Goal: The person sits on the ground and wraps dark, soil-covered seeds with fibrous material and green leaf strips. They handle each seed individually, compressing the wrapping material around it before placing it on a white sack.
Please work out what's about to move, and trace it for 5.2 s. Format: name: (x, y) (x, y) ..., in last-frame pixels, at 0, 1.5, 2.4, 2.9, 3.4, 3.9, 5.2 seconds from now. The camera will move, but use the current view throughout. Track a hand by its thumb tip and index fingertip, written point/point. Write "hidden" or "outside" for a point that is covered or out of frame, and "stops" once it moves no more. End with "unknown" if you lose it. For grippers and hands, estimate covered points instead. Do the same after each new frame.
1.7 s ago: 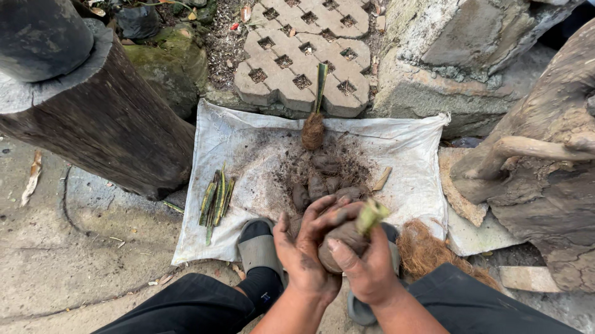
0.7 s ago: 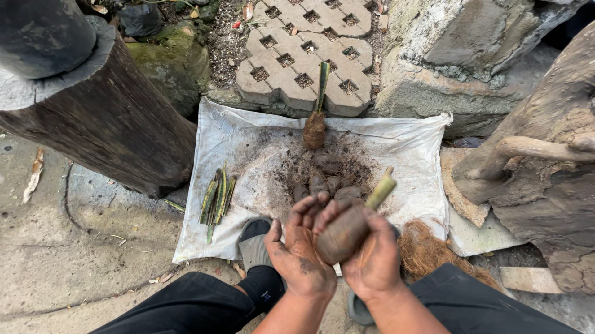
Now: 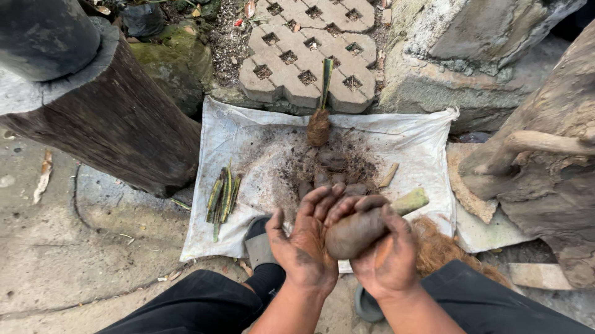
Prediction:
bare soil ball with green leaf cutting: (358, 233) (335, 276) (345, 254) (355, 256) (353, 262) (332, 238) (350, 238)
left hand: (277, 210)/(331, 192) (288, 219)/(337, 199) (308, 208)/(346, 197) (310, 222)/(336, 208) (304, 217)/(339, 199) (290, 216)/(328, 202) (279, 223)/(322, 201)
right hand: (387, 215)/(363, 215) (339, 251)/(308, 251) (332, 270)/(335, 226) (343, 244)/(341, 239) (340, 262)/(337, 242) (334, 238)/(333, 219) (363, 234)/(348, 220)

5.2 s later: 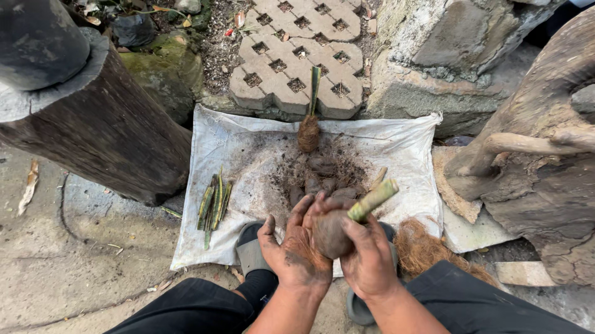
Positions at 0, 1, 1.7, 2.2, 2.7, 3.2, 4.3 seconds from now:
bare soil ball with green leaf cutting: (336, 232) (326, 261) (328, 254) (336, 247) (328, 242) (337, 237) (329, 261)
left hand: (267, 220)/(309, 198) (269, 227)/(317, 209) (267, 231)/(307, 213) (270, 222)/(316, 196) (267, 220)/(311, 192) (266, 230)/(300, 199) (266, 231)/(306, 212)
right hand: (346, 226)/(333, 213) (311, 253)/(308, 255) (310, 243)/(307, 248) (332, 234)/(324, 228) (329, 240)/(328, 220) (358, 219)/(331, 212) (320, 242)/(312, 250)

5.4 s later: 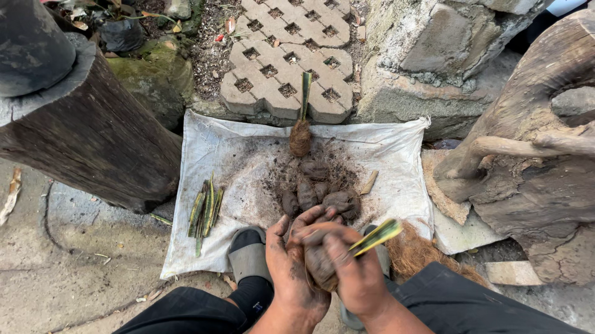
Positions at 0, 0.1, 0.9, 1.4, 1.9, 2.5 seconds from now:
bare soil ball with green leaf cutting: (325, 261) (336, 245) (337, 249) (327, 267) (332, 253) (327, 250)
left hand: (276, 223)/(319, 207) (276, 223)/(314, 199) (273, 227)/(306, 201) (273, 233)/(307, 214) (277, 217)/(319, 198) (279, 216)/(316, 201)
right hand: (330, 235)/(308, 235) (351, 214)/(328, 216) (358, 221)/(329, 226) (311, 260)/(308, 263) (313, 263)/(318, 233) (319, 247)/(322, 231)

